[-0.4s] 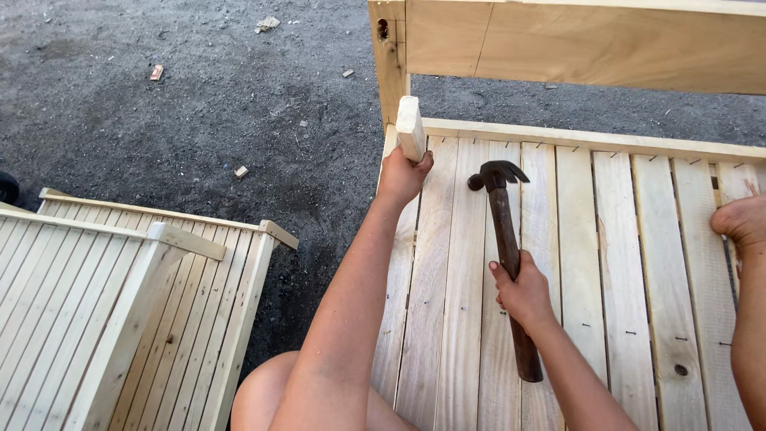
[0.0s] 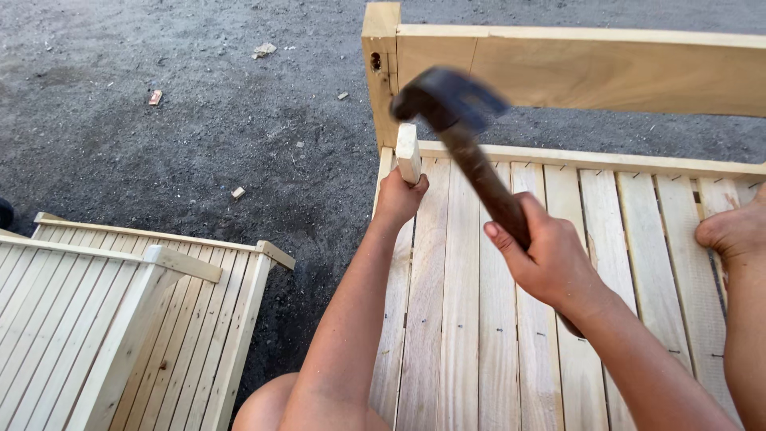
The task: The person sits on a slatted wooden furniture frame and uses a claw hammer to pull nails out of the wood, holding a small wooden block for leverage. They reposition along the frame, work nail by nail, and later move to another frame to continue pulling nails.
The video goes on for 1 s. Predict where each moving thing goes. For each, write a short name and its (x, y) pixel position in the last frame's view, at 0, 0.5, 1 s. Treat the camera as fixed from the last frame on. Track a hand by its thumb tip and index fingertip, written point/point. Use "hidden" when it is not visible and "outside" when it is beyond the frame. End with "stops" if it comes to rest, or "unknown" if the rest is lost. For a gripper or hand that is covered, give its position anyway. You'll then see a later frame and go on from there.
claw hammer with wooden handle: (493, 195) (486, 230) (492, 193)
right hand: (490, 227)/(508, 221) (470, 223)/(479, 229) (473, 191)/(486, 192)

